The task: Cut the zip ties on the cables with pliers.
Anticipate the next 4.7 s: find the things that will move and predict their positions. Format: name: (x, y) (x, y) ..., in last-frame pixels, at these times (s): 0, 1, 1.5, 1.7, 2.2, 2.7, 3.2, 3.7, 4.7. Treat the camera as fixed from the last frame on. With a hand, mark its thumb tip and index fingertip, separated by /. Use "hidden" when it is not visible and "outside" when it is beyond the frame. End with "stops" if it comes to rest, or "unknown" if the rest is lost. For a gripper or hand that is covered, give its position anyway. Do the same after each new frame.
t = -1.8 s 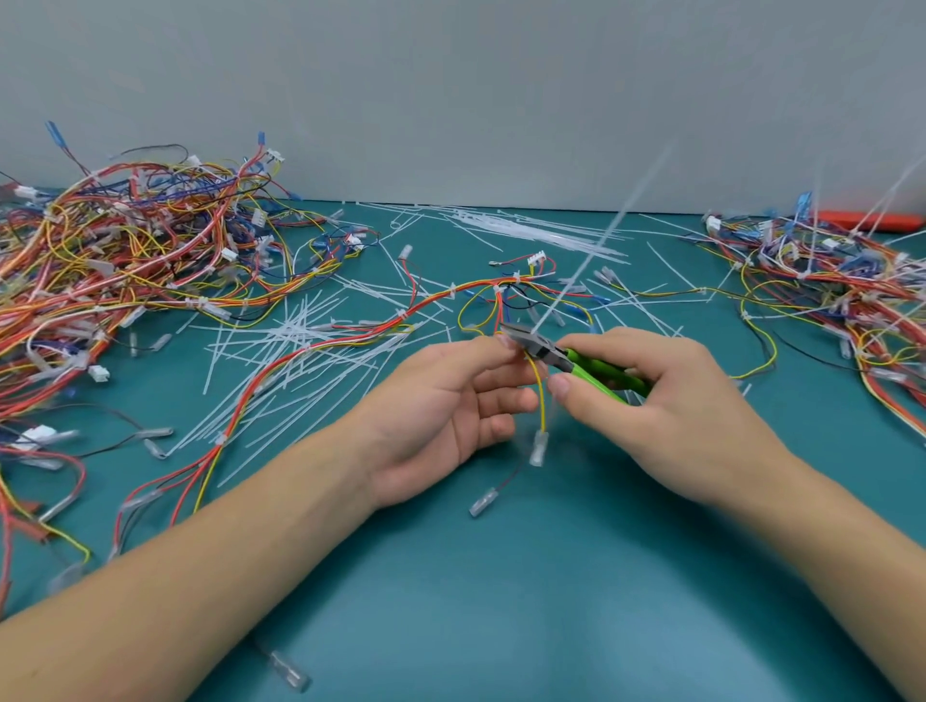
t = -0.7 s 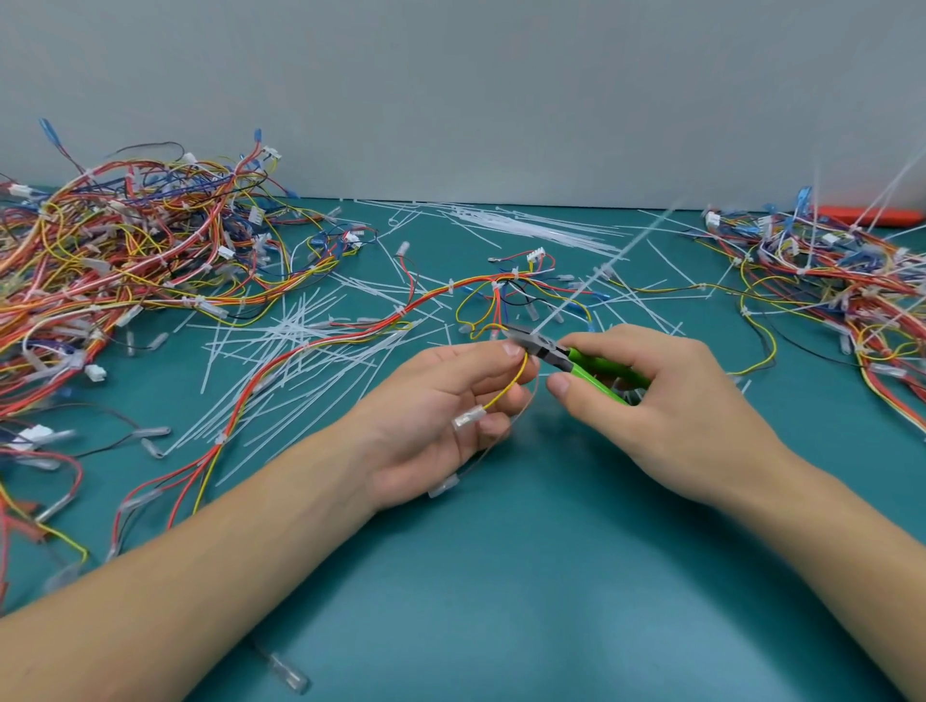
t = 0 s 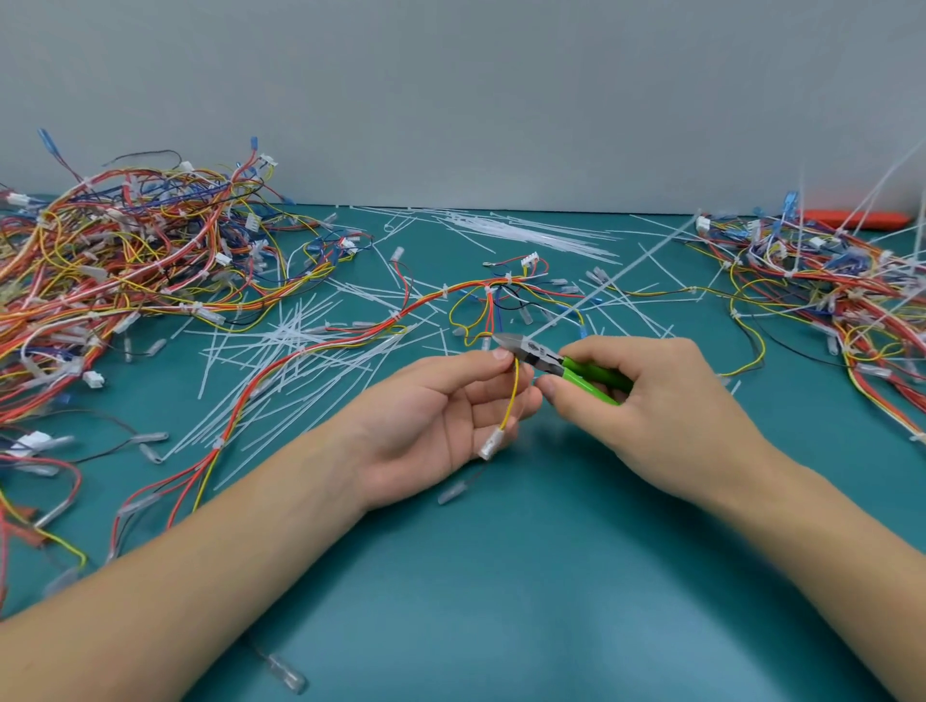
left hand: (515, 363)/(532, 373) (516, 367)/(518, 376) (515, 365)/(521, 375) (524, 367)/(523, 376) (521, 370)/(521, 376) (522, 368)/(522, 377) (524, 372)/(521, 377) (519, 370)/(525, 378) (506, 363)/(513, 369)
right hand: (547, 382)/(560, 389) (550, 379)/(566, 380) (543, 386)/(540, 361) (544, 387)/(538, 365) (550, 382)/(567, 391) (541, 382)/(543, 348) (548, 384)/(568, 398) (547, 386)/(567, 397) (543, 384)/(545, 376)

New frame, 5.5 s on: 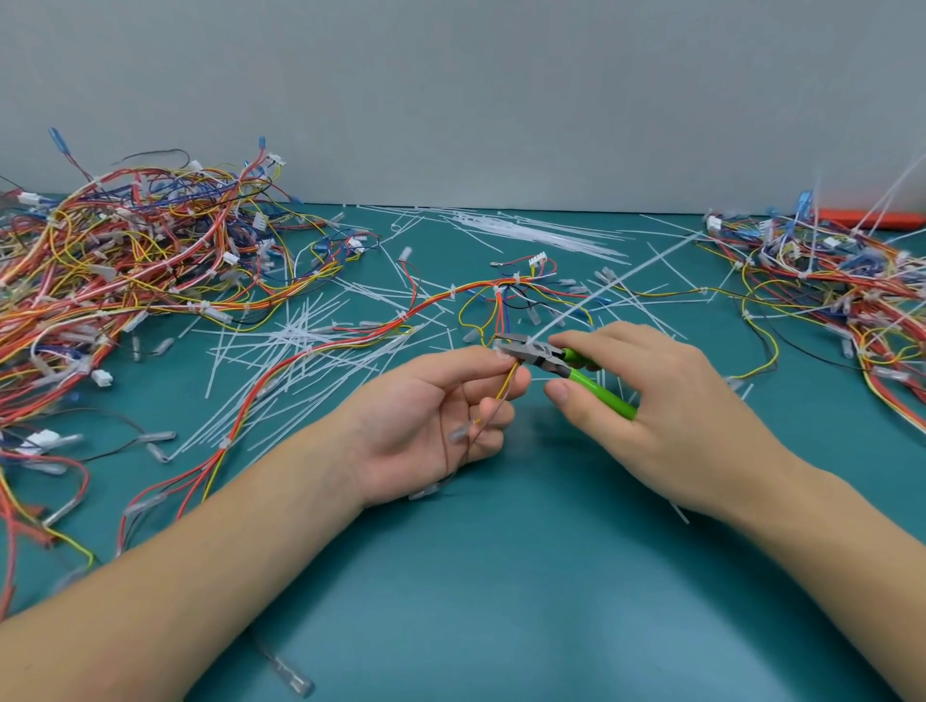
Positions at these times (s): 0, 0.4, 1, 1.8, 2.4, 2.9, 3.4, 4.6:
right hand: (556, 380)/(546, 347) (555, 377)/(567, 389) (550, 382)/(556, 382) (560, 378)/(585, 394) (555, 378)/(551, 351) (557, 375)/(575, 392) (544, 378)/(558, 387) (549, 379)/(567, 390)

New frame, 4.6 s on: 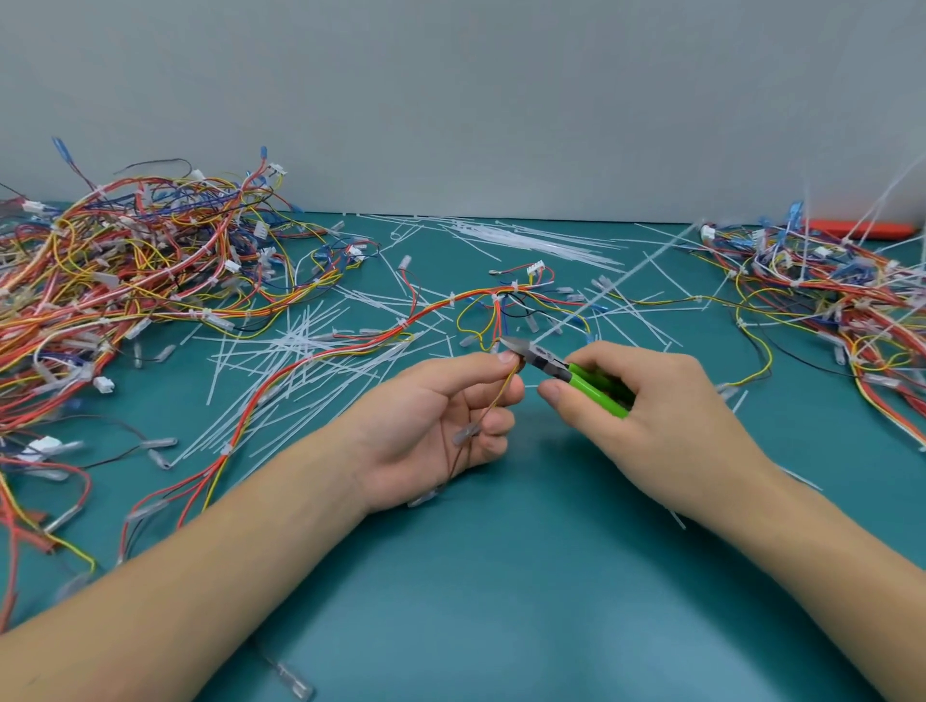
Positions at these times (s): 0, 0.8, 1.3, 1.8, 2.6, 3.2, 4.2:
green-handled cutting pliers: (572, 376) (574, 381) (594, 355) (570, 382) (573, 374) (572, 382) (570, 383)
left hand: (520, 370)/(517, 376) (522, 371)/(519, 383) (515, 359)/(515, 362) (519, 372)/(517, 378) (520, 368)/(516, 375) (520, 366)/(535, 379) (525, 369)/(535, 381)
right hand: (548, 386)/(566, 396) (547, 389)/(561, 399) (571, 361)/(567, 361) (549, 390)/(561, 398) (547, 383)/(552, 388) (555, 389)/(560, 397) (546, 390)/(563, 404)

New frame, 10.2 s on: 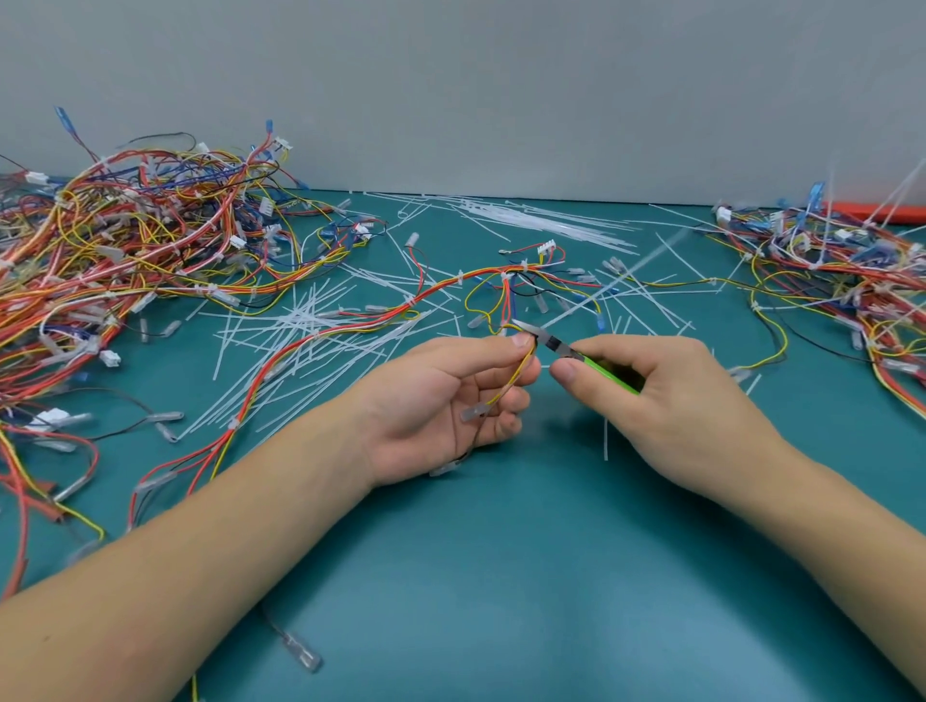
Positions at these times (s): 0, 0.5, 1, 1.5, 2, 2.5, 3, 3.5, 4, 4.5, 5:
green-handled cutting pliers: (582, 359) (583, 327) (582, 359) (580, 362) (581, 359) (580, 357) (588, 360) (590, 320) (588, 359) stops
right hand: (562, 363)/(570, 381) (572, 340)/(566, 353) (560, 366)/(564, 380) (555, 364)/(569, 385) (559, 363)/(568, 382) (560, 362)/(561, 376) (568, 364)/(576, 380) (578, 334)/(574, 348) (561, 365)/(580, 386) (562, 365)/(566, 371) (555, 363)/(576, 388)

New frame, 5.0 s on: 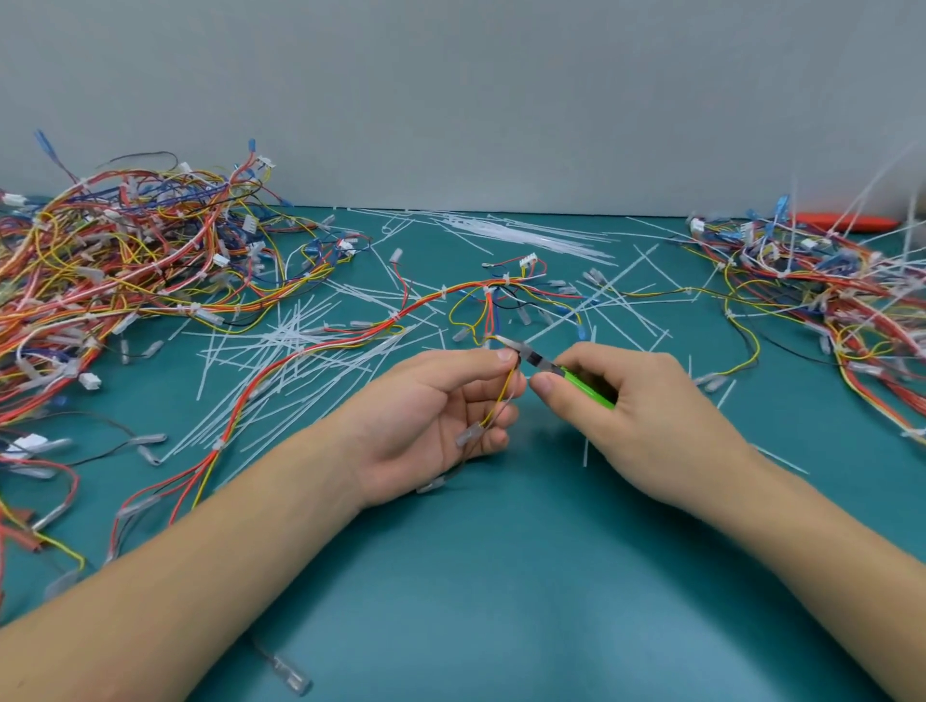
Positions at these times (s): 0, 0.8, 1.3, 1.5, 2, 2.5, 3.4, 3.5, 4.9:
green-handled cutting pliers: (564, 375) (561, 372) (576, 355) (561, 372) (567, 372) (569, 338) (559, 372) (560, 372) (577, 396)
left hand: (517, 360)/(521, 373) (515, 363)/(529, 376) (514, 361)/(513, 370) (513, 362)/(519, 373) (520, 362)/(523, 369) (512, 358)/(509, 369) (512, 360)/(516, 363) (512, 359)/(519, 364) (503, 333)/(499, 342)
right hand: (537, 375)/(559, 398) (538, 377)/(549, 392) (550, 356)/(560, 374) (542, 376)/(547, 382) (547, 373)/(566, 395) (559, 348)/(554, 370) (540, 373)/(557, 405) (539, 372)/(561, 409) (551, 349)/(540, 392)

